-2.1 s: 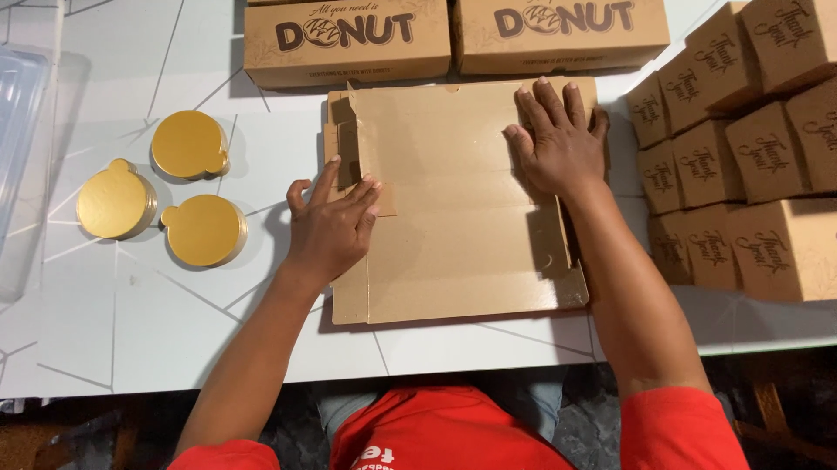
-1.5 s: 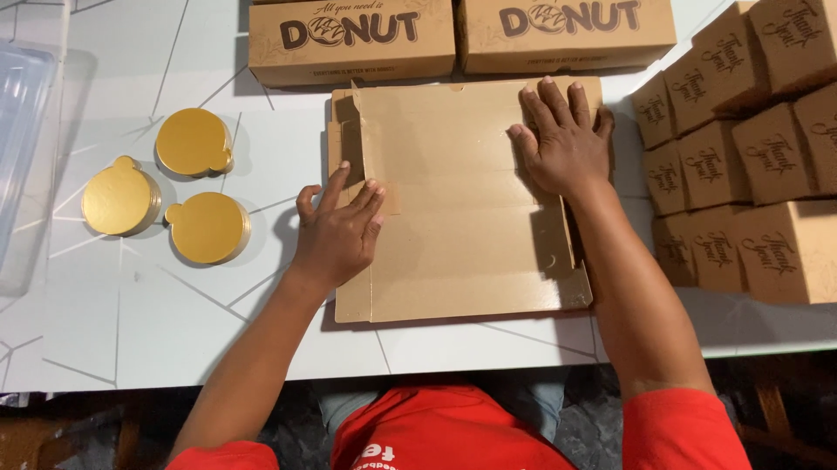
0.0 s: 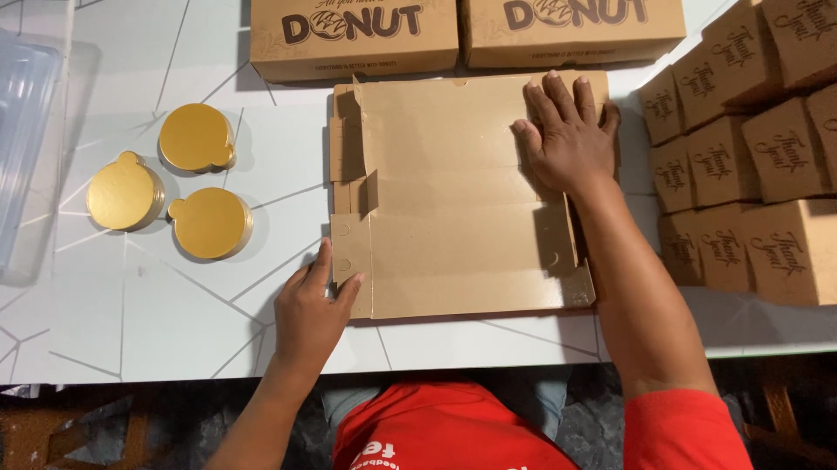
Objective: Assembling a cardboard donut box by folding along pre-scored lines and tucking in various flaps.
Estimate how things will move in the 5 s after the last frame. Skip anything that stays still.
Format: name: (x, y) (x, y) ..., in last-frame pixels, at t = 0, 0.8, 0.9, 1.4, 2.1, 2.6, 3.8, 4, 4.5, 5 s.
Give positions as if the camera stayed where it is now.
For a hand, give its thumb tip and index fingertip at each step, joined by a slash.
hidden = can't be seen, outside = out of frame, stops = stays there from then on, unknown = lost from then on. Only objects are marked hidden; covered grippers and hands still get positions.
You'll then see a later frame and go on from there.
left hand: (360, 280)/(324, 239) (384, 275)/(395, 244) (378, 274)/(392, 239) (371, 273)/(388, 247) (375, 252)/(386, 224) (379, 257)/(392, 230) (378, 270)/(396, 246) (376, 249)/(392, 226) (373, 251)/(389, 228) (371, 251)/(385, 225)

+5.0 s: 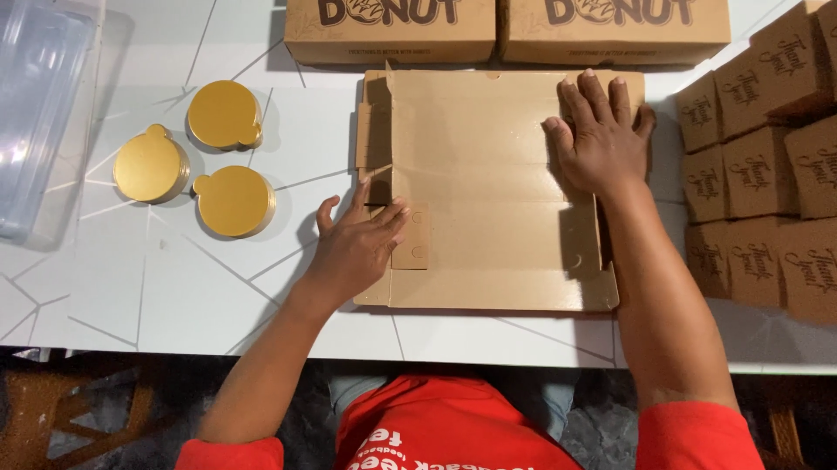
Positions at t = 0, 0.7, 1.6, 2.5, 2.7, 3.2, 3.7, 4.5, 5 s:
left hand: (390, 240)/(407, 215) (389, 296)/(355, 275) (403, 290)/(411, 271) (401, 294)/(408, 275) (406, 283)/(405, 275) (402, 281)/(407, 271) (402, 285)/(407, 270) stops

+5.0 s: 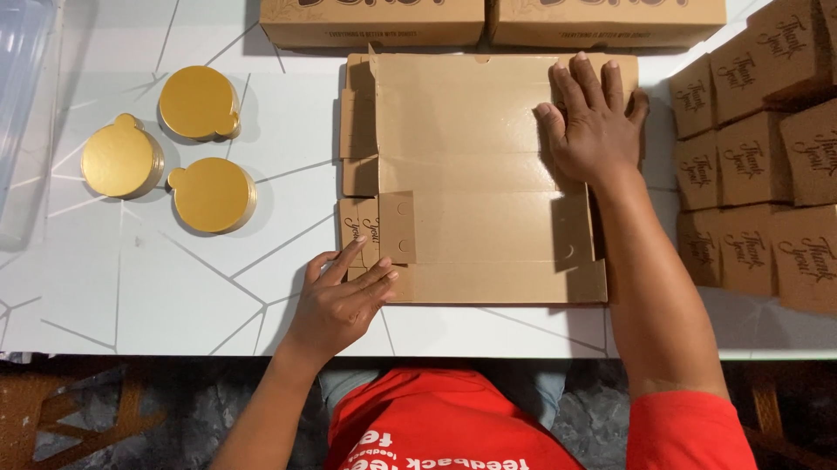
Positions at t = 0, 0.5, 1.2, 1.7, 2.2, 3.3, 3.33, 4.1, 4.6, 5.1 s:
left hand: (388, 286)/(397, 269) (387, 280)/(395, 268) (391, 267)/(390, 273) (406, 293)/(366, 280) (410, 310)/(388, 259) (404, 281)/(377, 276) (403, 276)/(375, 275) (380, 259)/(368, 229) (344, 261)/(348, 231) (376, 280)/(353, 230)
right hand: (544, 105)/(556, 66) (544, 104)/(556, 65) (545, 105)/(559, 67) (545, 104)/(560, 65) (547, 170)/(560, 161) (571, 287)/(567, 267) (572, 282)/(572, 266) (592, 264)/(587, 228) (602, 236)/(616, 215) (631, 251)/(620, 230)

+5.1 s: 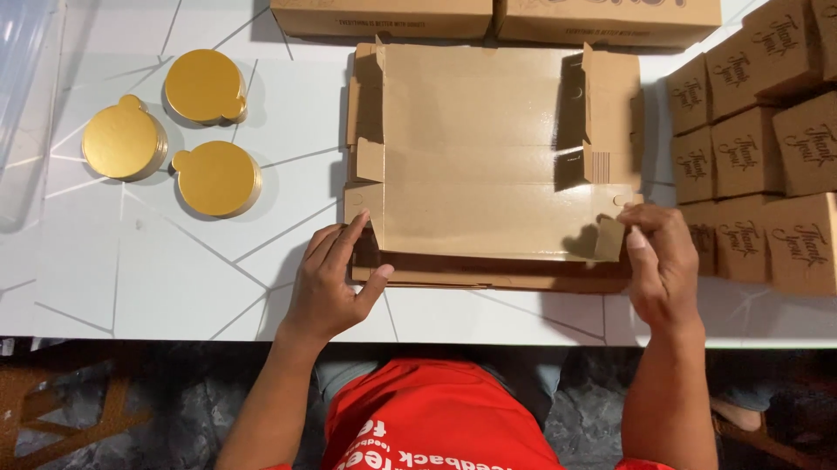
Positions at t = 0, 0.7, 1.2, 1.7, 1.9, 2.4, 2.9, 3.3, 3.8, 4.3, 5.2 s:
left hand: (386, 265)/(364, 215) (342, 236)/(340, 210) (363, 232)/(353, 204) (364, 228)/(352, 203) (362, 227)/(351, 205) (360, 227)/(347, 211) (364, 229)/(352, 219) (375, 230)/(364, 210) (373, 228)/(361, 209) (374, 229)/(366, 212) (371, 223)/(353, 176)
right hand: (636, 240)/(624, 221) (402, 267)/(405, 255) (399, 250)/(395, 242) (397, 250)/(388, 233) (400, 247)/(388, 230) (401, 250)/(384, 234) (400, 249)/(388, 235) (396, 248)/(390, 234) (405, 248)/(395, 233) (413, 246)/(384, 219) (464, 254)/(457, 244)

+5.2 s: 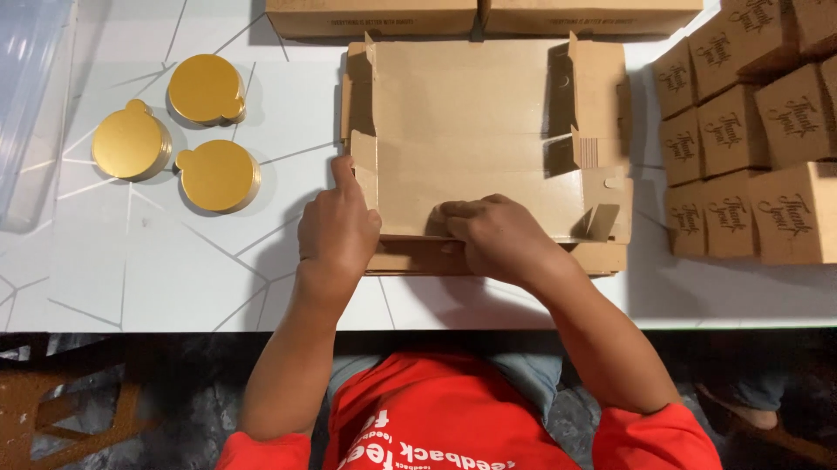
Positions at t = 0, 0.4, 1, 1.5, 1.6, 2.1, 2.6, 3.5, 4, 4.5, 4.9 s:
brown cardboard donut box blank: (476, 145) (476, 141) (449, 148) stops
left hand: (364, 214)/(345, 169) (374, 215)/(348, 160) (384, 253)/(386, 246) (512, 254)/(521, 217) (528, 250)/(529, 208) (529, 217)/(573, 197) (550, 211)/(547, 220) (552, 209)/(551, 213) (551, 210)/(553, 212) (557, 207)/(554, 209) (548, 213)/(544, 210)
right hand: (455, 242)/(448, 233) (529, 241)/(529, 235) (557, 253)/(588, 191) (555, 253)/(564, 212) (558, 252)/(569, 217) (573, 247)/(593, 215) (601, 222)/(613, 204) (588, 217)/(603, 206) (586, 217)/(599, 207) (575, 217)/(589, 209) (575, 216)/(585, 207)

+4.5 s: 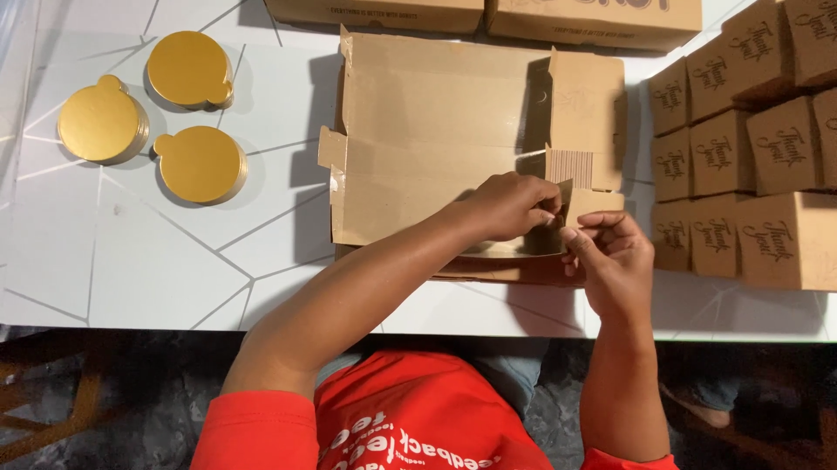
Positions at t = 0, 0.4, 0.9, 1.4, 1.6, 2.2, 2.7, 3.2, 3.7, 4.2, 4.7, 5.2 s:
brown cardboard donut box blank: (446, 145) (446, 145) (444, 144) (450, 150) (449, 149) (453, 150) (453, 150) (461, 159) (466, 164) stops
left hand: (551, 218)/(548, 220) (541, 223)/(537, 220) (527, 238)/(527, 237) (367, 248)/(361, 221) (370, 251)/(366, 239) (375, 256)/(371, 236) (376, 260)/(367, 248) (377, 266)/(371, 251) (379, 273)/(378, 256) (383, 235)/(335, 196) (360, 215)/(349, 176) (365, 213)/(340, 181)
right hand: (568, 229)/(582, 222) (568, 228)/(578, 220) (570, 229)/(580, 212) (543, 259)/(548, 237) (562, 261)/(553, 252) (564, 259)/(555, 251) (549, 256)/(553, 247) (553, 268)/(558, 257) (556, 284)/(568, 239) (448, 230)/(438, 216) (428, 229)/(423, 209) (429, 235)/(422, 210)

